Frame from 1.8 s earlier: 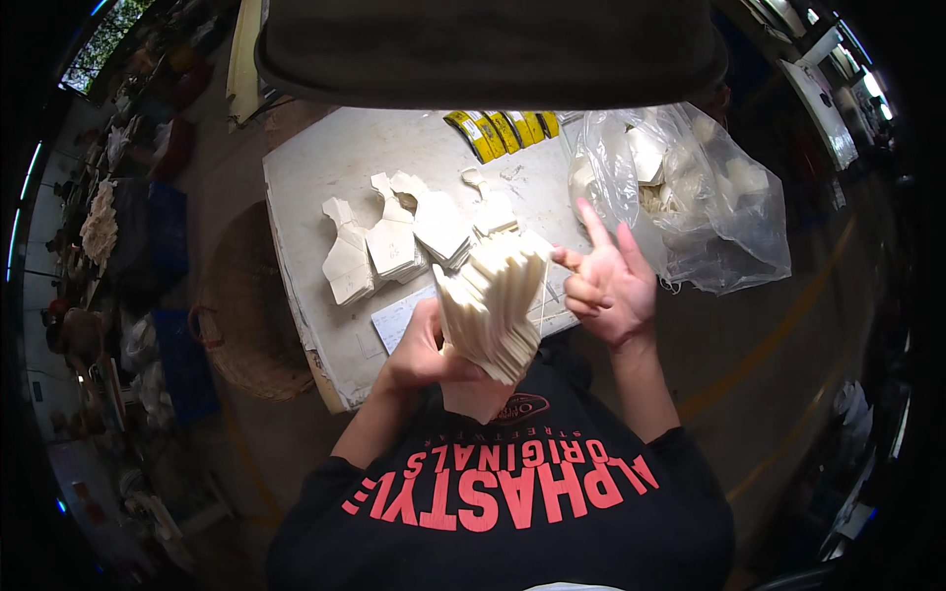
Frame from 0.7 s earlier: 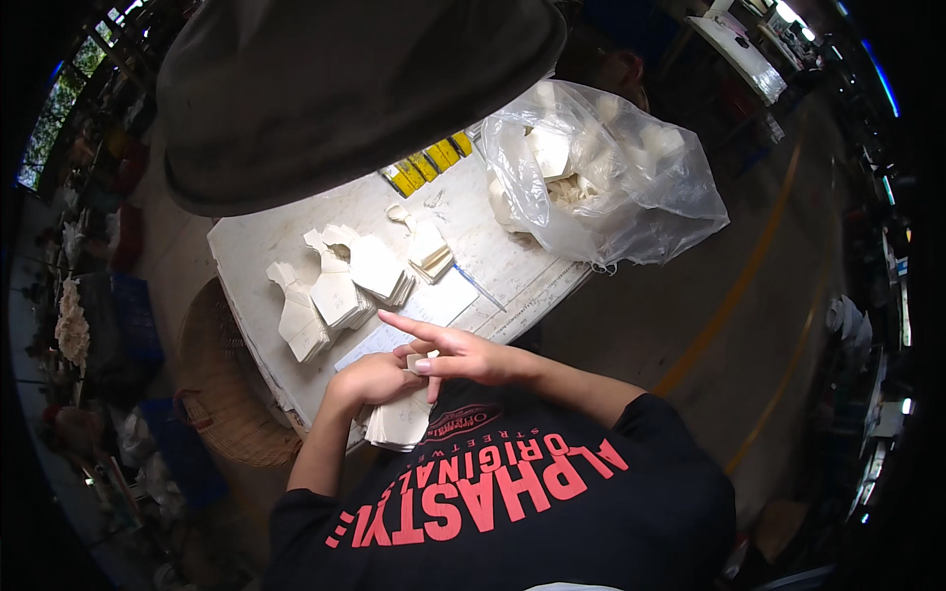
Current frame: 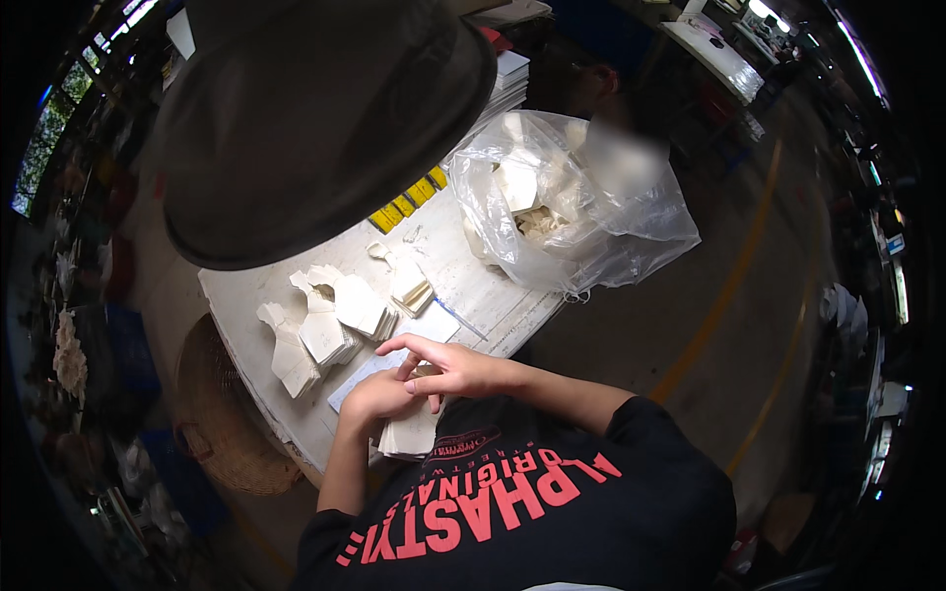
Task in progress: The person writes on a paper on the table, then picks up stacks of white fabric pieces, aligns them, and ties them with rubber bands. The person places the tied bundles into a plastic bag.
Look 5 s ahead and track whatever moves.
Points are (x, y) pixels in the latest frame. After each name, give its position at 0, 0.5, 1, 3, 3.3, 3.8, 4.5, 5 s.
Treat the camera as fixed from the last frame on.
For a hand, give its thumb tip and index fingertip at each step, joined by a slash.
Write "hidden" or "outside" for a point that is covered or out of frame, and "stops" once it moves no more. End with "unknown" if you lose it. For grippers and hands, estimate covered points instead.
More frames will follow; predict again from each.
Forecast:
bundle of white fabric pieces: (411, 417) (465, 385) (488, 368) (518, 263) stops
bundle of white fabric pieces: (362, 304) (362, 304) (362, 304) (373, 319) (370, 321) (386, 272) (568, 166) (557, 196)
left hand: (432, 387)/(434, 402) (469, 348)/(470, 361) (470, 344)/(487, 347) (377, 302)/(335, 294) (386, 301)/(340, 278) (358, 301)/(358, 263) (552, 164)/(518, 142) (461, 265)/(473, 257)
right hand: (408, 379)/(385, 351) (468, 329)/(468, 327) (513, 320)/(512, 309) (584, 172)/(575, 140) (583, 190)/(577, 137) (617, 153)/(588, 128) (615, 136)/(601, 106) (632, 201)/(623, 165)

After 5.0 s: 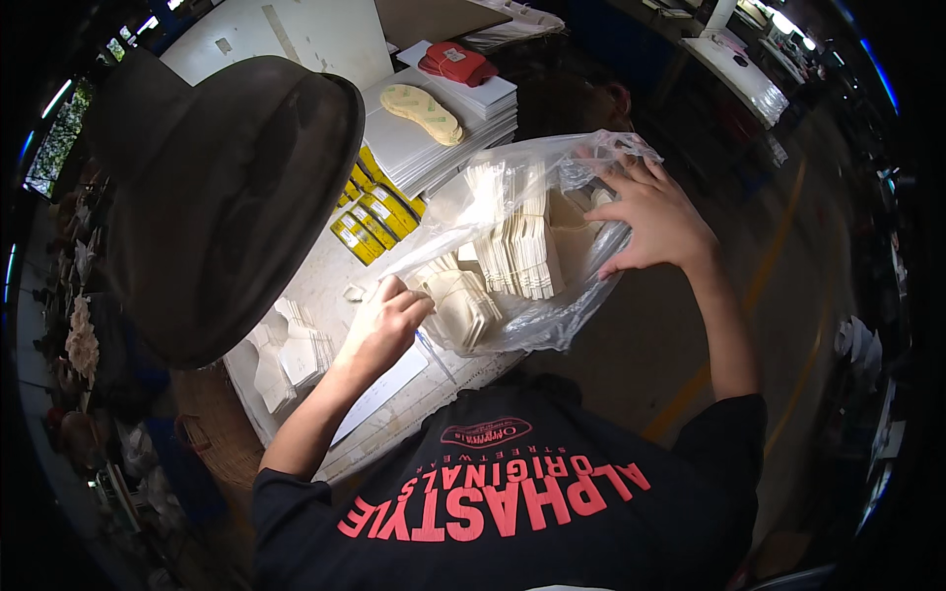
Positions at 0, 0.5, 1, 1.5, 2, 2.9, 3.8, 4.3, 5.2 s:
thin bundle of white fabric pieces: (387, 321) (387, 321) (377, 306) (434, 392) hidden hidden hidden hidden hidden
bundle of white fabric pieces: (303, 349) (303, 349) (303, 349) (303, 349) (303, 349) (307, 350) (322, 311) (352, 359) (431, 349)
clear plastic bag: (517, 248) (536, 230) (535, 232) (554, 237) (567, 245) (565, 240) (555, 241) stops
left hand: (418, 312)/(429, 304) (392, 259)/(402, 240) (412, 331)/(397, 304) (296, 404)/(366, 387) (563, 275)/(594, 195) (326, 339)/(290, 338) (336, 344)/(306, 315) (348, 407)/(344, 350) (439, 386)/(413, 341)
right hand: (605, 256)/(600, 213) (694, 169)/(687, 171) (676, 167)/(667, 158) (678, 179)/(669, 171) (678, 179)/(678, 186) (664, 183)/(657, 169) (524, 315)/(498, 306) (394, 392)/(375, 319) (444, 389)/(438, 337)

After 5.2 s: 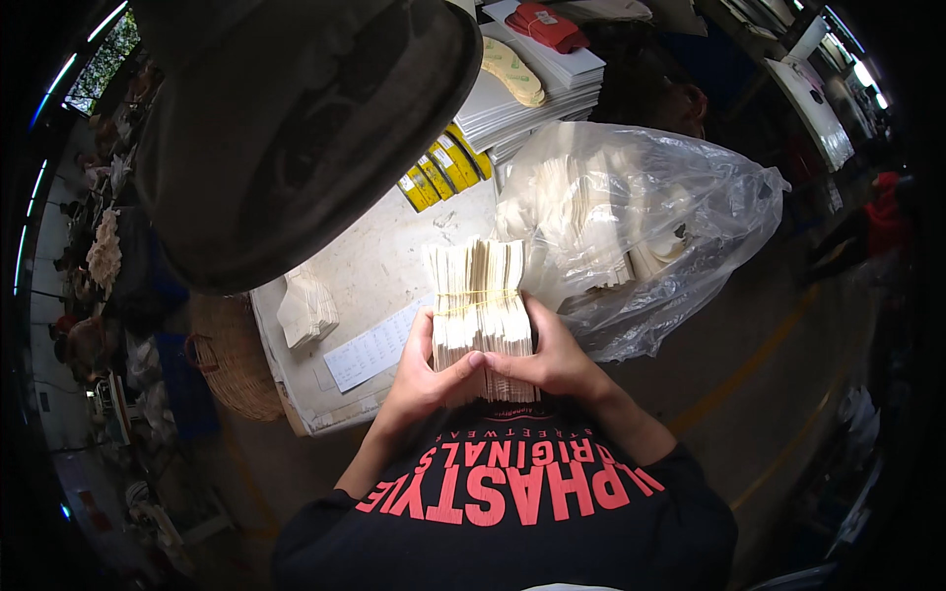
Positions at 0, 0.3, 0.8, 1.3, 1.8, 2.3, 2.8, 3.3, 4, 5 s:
bundle of white fabric pieces: (480, 315) (494, 308) (472, 310) (469, 297) (464, 291) (410, 274) (370, 297) (376, 327) (393, 312) (425, 291)
left hand: (479, 355)/(457, 302) (416, 317)/(460, 296) (406, 346)/(470, 309) (425, 360)/(462, 322) (437, 334)/(443, 282) (361, 313)/(396, 278) (350, 332)/(392, 294) (410, 315)/(466, 271) (351, 357)/(406, 298) (397, 304)/(415, 272)
right hand: (485, 359)/(486, 303) (501, 356)/(498, 281) (476, 364)/(498, 282) (522, 300)/(522, 272) (506, 368)/(495, 343) (468, 369)/(475, 349) (475, 290)/(479, 289) (489, 264)/(473, 289) (489, 261)/(460, 259) (467, 385)/(464, 364)

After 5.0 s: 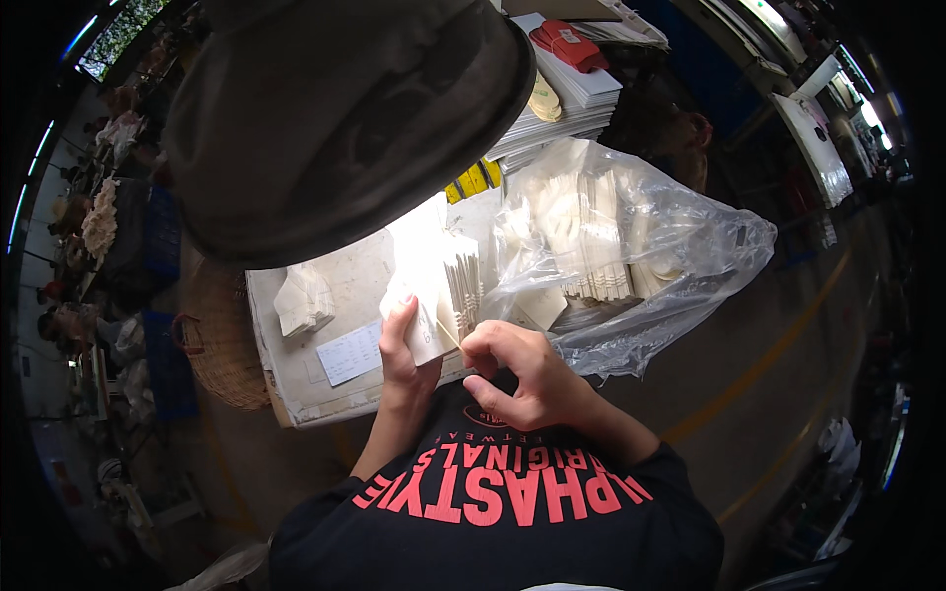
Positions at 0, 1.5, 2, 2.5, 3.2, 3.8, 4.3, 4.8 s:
bundle of white fabric pieces: (435, 288) (467, 316) (427, 288) (433, 286) (436, 301) (490, 312) (455, 319) (459, 347)
left hand: (404, 299)/(422, 270) (422, 351)/(438, 296) (383, 300)/(421, 272) (378, 299)/(424, 269) (369, 329)/(414, 287) (429, 313)/(449, 276) (423, 343)/(454, 285) (415, 373)/(470, 326)
right hand: (470, 384)/(469, 362) (506, 294)/(505, 273) (460, 350)/(467, 327) (464, 360)/(468, 347) (515, 342)/(504, 340) (523, 359)/(502, 263) (494, 372)/(497, 286) (488, 338)/(488, 324)

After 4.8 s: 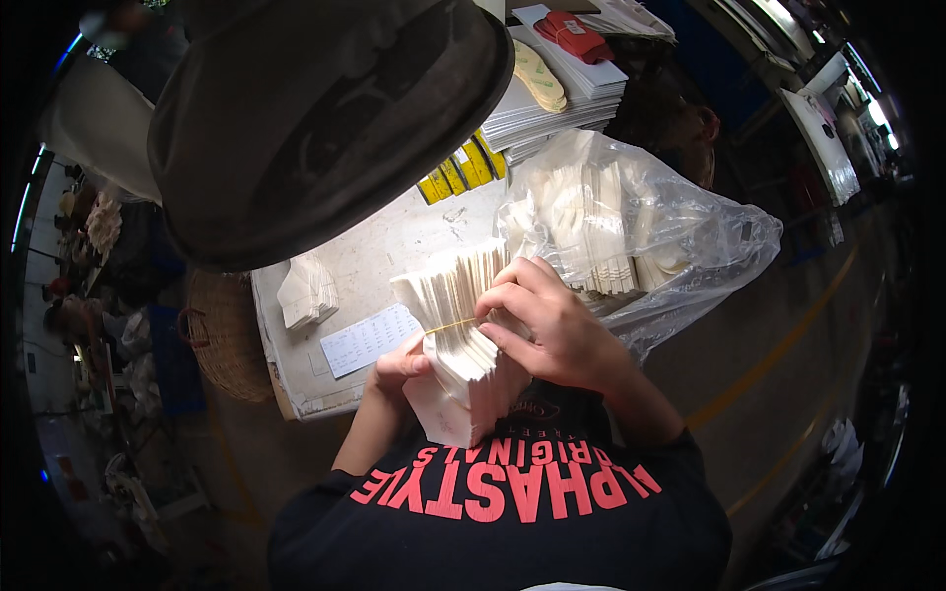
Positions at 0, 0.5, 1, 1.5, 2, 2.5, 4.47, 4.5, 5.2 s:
bundle of white fabric pieces: (461, 340) (481, 343) (473, 339) (481, 343) (479, 343) (456, 334) (490, 293) (498, 290) (694, 301)
clear plastic bag: (633, 239) (633, 239) (633, 239) (633, 239) (633, 239) (633, 239) (633, 239) (633, 239) (596, 253)
left hand: (416, 365)/(473, 318) (435, 350)/(494, 303) (430, 345)/(488, 301) (437, 325)/(486, 318) (435, 321)/(480, 298) (408, 365)/(461, 295) (482, 320)/(496, 253) (499, 325)/(503, 253) (504, 232)/(538, 158)
right hand: (490, 331)/(490, 317) (565, 288)/(578, 315) (548, 340)/(547, 339) (493, 368)/(496, 349) (616, 369)/(581, 316) (648, 249)/(591, 212) (470, 386)/(508, 269) (481, 384)/(521, 267) (743, 344)/(706, 259)

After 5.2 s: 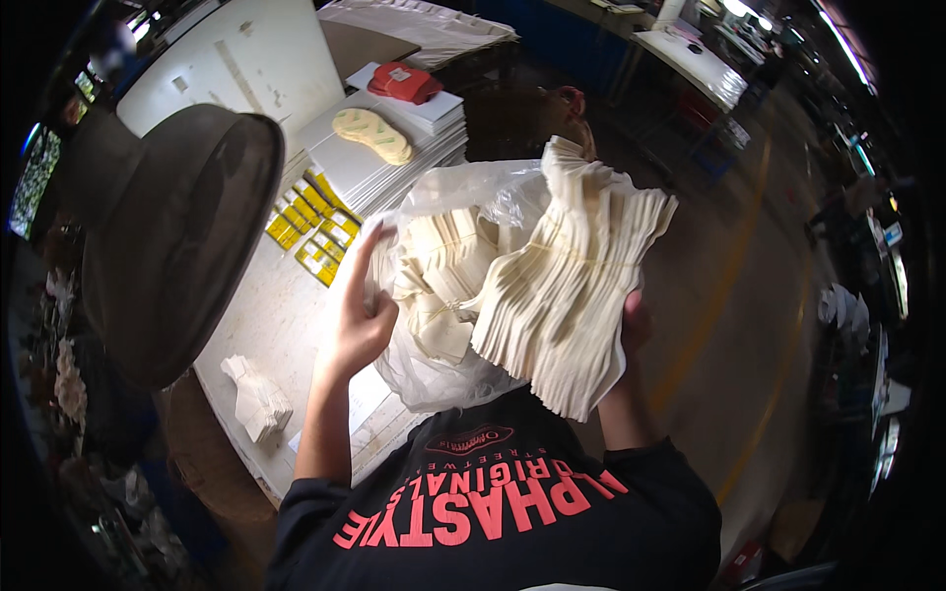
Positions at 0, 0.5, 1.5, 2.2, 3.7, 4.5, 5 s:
bundle of white fabric pieces: (573, 281) (449, 246) (463, 265) (463, 265) hidden hidden hidden
bundle of white fabric pieces: (257, 399) (257, 399) (257, 399) (256, 403) (540, 251) (483, 288) (488, 269)
clear plastic bag: (466, 281) (472, 247) (486, 245) (468, 258) (435, 229) (458, 246) (458, 243)
left hand: (378, 297)/(377, 222) (364, 230)/(349, 139) (275, 328)/(247, 310) (246, 398)/(243, 399) (488, 297)/(519, 229) (401, 320)/(358, 252) (381, 290)/(346, 202)
right hand: (633, 299)/(571, 236) (488, 273)/(428, 233) (450, 209)/(438, 169) (514, 236)/(504, 238) (571, 289)/(570, 284) (500, 311)/(450, 228) (518, 218)/(494, 211)

